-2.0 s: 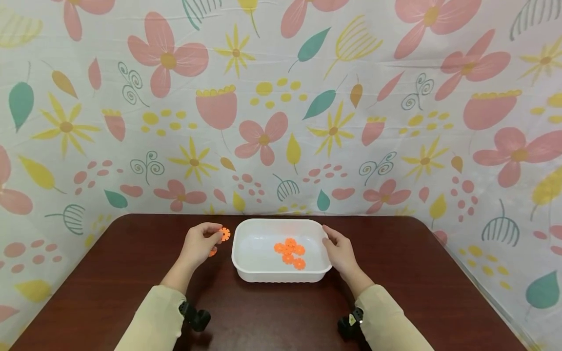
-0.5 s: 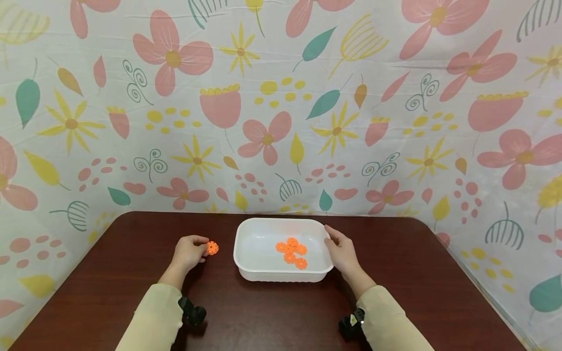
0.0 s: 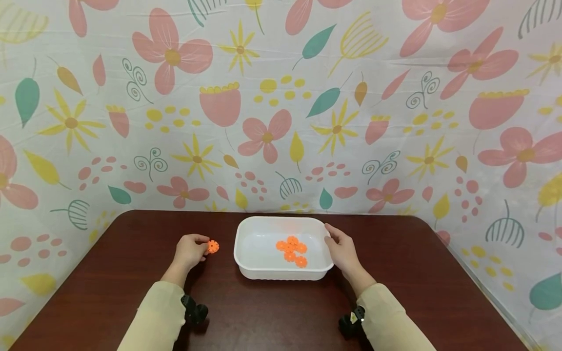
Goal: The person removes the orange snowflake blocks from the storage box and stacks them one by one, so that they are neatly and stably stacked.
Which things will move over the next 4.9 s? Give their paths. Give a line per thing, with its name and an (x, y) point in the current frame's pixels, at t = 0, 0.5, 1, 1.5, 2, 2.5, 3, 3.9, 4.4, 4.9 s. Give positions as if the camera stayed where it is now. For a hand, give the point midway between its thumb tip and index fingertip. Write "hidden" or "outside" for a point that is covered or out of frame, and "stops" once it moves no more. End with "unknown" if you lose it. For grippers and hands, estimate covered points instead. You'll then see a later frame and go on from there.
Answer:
left hand: (217, 243) (217, 243) (217, 238) (234, 230) (252, 227) (266, 227) (278, 227) (282, 239) (284, 243) (283, 246)

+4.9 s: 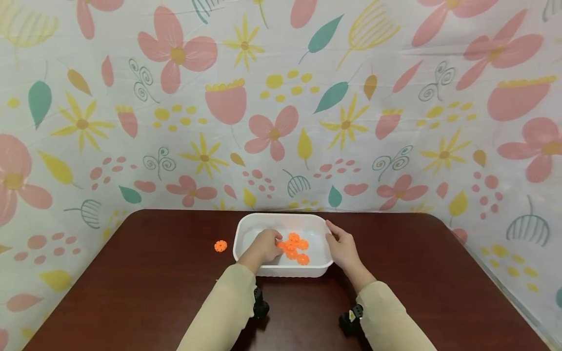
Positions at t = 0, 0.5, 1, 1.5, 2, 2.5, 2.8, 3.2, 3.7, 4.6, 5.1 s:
orange snowflake block: (282, 245) (283, 247) (282, 247) (279, 245) (279, 235) (275, 228) (272, 226) (263, 225) (253, 223) (235, 227) (225, 230)
left hand: (292, 245) (290, 250) (291, 247) (287, 246) (289, 235) (284, 228) (282, 225) (272, 222) (262, 221) (242, 224) (231, 227)

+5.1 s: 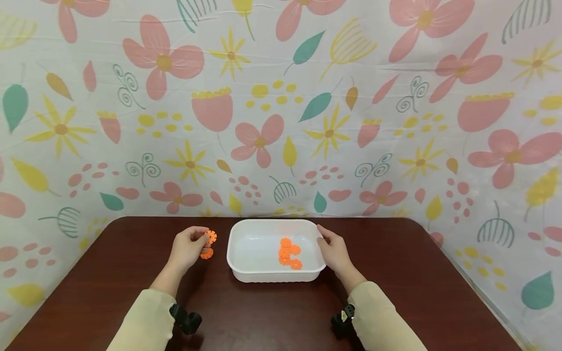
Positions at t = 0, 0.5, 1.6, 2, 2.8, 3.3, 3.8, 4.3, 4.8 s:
orange snowflake block: (211, 236) (205, 243) (206, 251) stops
left hand: (217, 233) (211, 240) (211, 247) (211, 247) (224, 232) (237, 231) (247, 228) (260, 229) (278, 232)

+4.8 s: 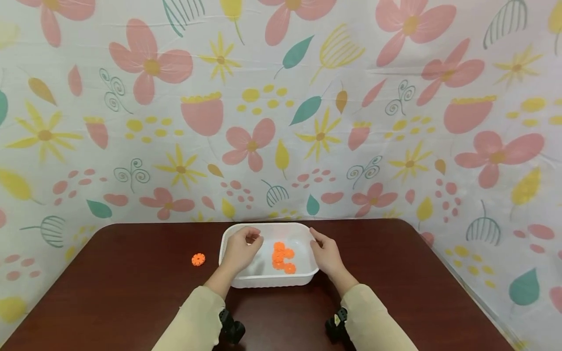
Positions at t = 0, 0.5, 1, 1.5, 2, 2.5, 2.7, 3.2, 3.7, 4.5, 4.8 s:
orange snowflake block: (278, 256) (278, 256) (278, 256) (276, 253) (277, 253) (277, 248) (273, 243) (265, 241) (254, 238) (237, 235) (231, 234)
left hand: (271, 235) (287, 237) (287, 254) (284, 255) (283, 251) (281, 245) (279, 241) (272, 238) (260, 236) (243, 233) (238, 233)

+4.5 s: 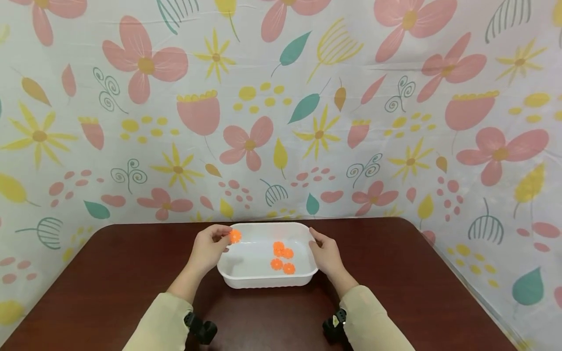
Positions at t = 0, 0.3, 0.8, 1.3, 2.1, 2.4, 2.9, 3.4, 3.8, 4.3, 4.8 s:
orange snowflake block: (234, 236) (229, 235) (217, 236) (201, 241) (193, 252) (194, 255) stops
left hand: (241, 234) (236, 233) (222, 232) (206, 238) (198, 250) (198, 252) (199, 254) (200, 254) (198, 252) (201, 244) (216, 238)

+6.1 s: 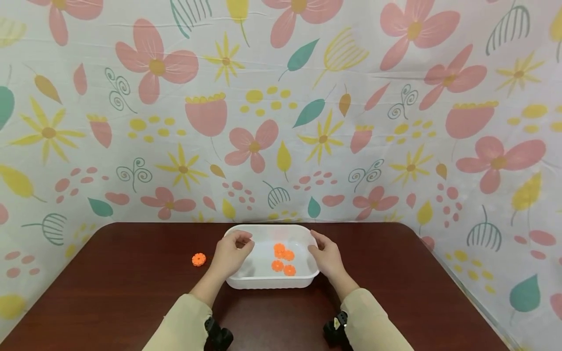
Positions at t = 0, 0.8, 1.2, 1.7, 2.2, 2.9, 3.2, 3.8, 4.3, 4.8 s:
orange snowflake block: (278, 265) (278, 265) (278, 265) (278, 265) (277, 264) (276, 259) (275, 256) (266, 238) (262, 238) (250, 236)
left hand: (261, 240) (281, 245) (288, 249) (287, 261) (287, 266) (283, 260) (283, 254) (275, 236) (271, 235) (259, 233)

